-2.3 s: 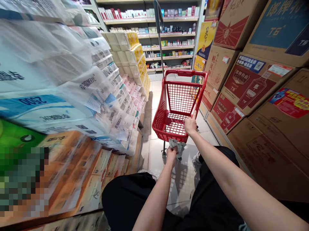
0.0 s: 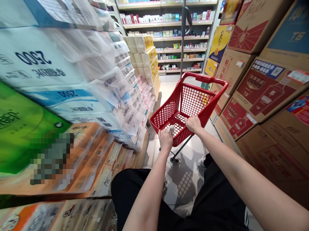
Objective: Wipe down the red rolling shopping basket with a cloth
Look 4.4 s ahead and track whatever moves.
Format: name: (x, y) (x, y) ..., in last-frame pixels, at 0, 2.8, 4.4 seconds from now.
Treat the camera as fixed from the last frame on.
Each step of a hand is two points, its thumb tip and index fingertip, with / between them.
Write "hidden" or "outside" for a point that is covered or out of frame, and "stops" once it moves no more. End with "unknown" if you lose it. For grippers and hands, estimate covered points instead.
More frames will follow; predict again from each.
red rolling shopping basket: (186, 112) (201, 113) hidden
grey cloth: (169, 131) (166, 131) (153, 130)
left hand: (172, 131)/(172, 131) (167, 132)/(166, 130) (156, 134)/(153, 133)
right hand: (185, 118)/(188, 122) (190, 123)/(191, 127) unknown

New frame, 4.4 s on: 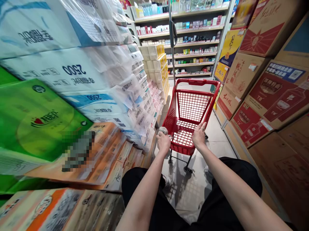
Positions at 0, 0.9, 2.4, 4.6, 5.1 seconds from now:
grey cloth: (163, 132) (169, 129) (178, 134) (173, 141) (175, 144)
left hand: (165, 135)/(163, 134) (170, 133)/(169, 131) (178, 135)/(177, 133) (176, 143)/(175, 140) (178, 146)/(176, 143)

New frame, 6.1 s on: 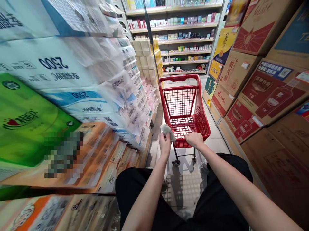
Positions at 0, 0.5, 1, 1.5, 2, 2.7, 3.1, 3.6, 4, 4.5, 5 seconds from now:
grey cloth: (167, 132) (176, 132) (176, 127) (179, 134) (176, 126) (180, 135) (178, 126) (183, 136) (180, 136) (178, 131) (176, 127)
left hand: (169, 134)/(170, 135) (176, 133)/(172, 130) (175, 126)/(171, 124) (177, 133)/(173, 131) (175, 124)/(172, 123) (178, 132)/(174, 130) (177, 125)/(174, 123) (181, 134)/(178, 132) (177, 133)/(173, 132) (176, 130)/(173, 129) (176, 127)/(172, 126)
right hand: (187, 134)/(190, 139) (189, 134)/(191, 140) (191, 134)/(193, 139) (190, 136)/(193, 140) (192, 136)/(195, 141) (193, 137)/(197, 142) (194, 136)/(200, 143) (196, 139)/(201, 143) (187, 139)/(191, 144) stops

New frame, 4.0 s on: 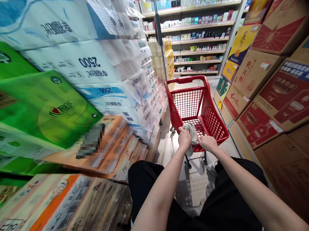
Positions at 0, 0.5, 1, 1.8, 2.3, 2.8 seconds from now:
red rolling shopping basket: (195, 115) (196, 115) (197, 112) (200, 111) stops
grey cloth: (191, 133) (189, 128) (188, 124) (192, 140) (197, 143) (191, 134)
left hand: (188, 131)/(185, 130) (188, 127)/(184, 127) (187, 125)/(183, 124) (194, 139)/(191, 138) (195, 142)/(193, 137) (193, 135)/(190, 130)
right hand: (198, 137)/(201, 143) (198, 137)/(202, 142) (199, 137)/(202, 142) (204, 136)/(209, 141) (205, 131)/(208, 136) (203, 133)/(207, 138)

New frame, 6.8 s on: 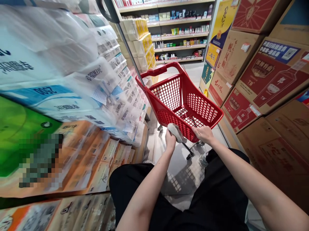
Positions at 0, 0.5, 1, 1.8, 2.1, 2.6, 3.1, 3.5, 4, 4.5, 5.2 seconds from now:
red rolling shopping basket: (179, 105) (175, 106) (176, 106) (174, 106) (174, 106) (174, 107) (174, 107) (173, 107) (174, 107) (173, 105) (172, 104)
grey cloth: (175, 132) (176, 123) (166, 117) (173, 120) (157, 113) (151, 112) (167, 119) (147, 112) (173, 124) (155, 114) (175, 126)
left hand: (174, 131)/(173, 126) (183, 125)/(186, 121) (174, 117)/(175, 115) (179, 119)/(180, 117) (163, 112)/(165, 111) (160, 110)/(159, 110) (174, 119)/(176, 117) (154, 111)/(156, 110) (172, 128)/(177, 119) (159, 114)/(158, 106) (177, 127)/(178, 120)
right hand: (193, 128)/(197, 134) (194, 130)/(198, 135) (200, 128)/(205, 135) (201, 121)/(203, 129) (203, 120)/(205, 128) (204, 119)/(207, 126) (207, 120)/(208, 128) (206, 121)/(208, 128) (204, 122)/(206, 129) (200, 123)/(203, 130) (198, 124)/(201, 130)

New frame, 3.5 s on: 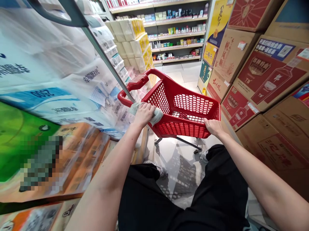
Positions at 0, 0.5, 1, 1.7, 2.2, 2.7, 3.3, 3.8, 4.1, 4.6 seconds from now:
grey cloth: (147, 112) (173, 123) (154, 114) (175, 125) (178, 128) (180, 138) (177, 127) (176, 130) (177, 129) (179, 134)
left hand: (154, 111)/(156, 110) (172, 127)/(176, 118) (159, 114)/(158, 106) (177, 126)/(178, 119) (180, 129)/(180, 120) (177, 137)/(179, 130) (174, 129)/(175, 124) (173, 130)/(172, 127) (174, 130)/(174, 126) (175, 136)/(176, 131)
right hand: (205, 119)/(208, 127) (204, 121)/(206, 128) (200, 122)/(203, 129) (198, 123)/(201, 129) (198, 123)/(201, 129) (199, 124)/(201, 129) (195, 122)/(197, 128) (194, 122)/(196, 128) (190, 123)/(192, 129) (189, 124)/(191, 129)

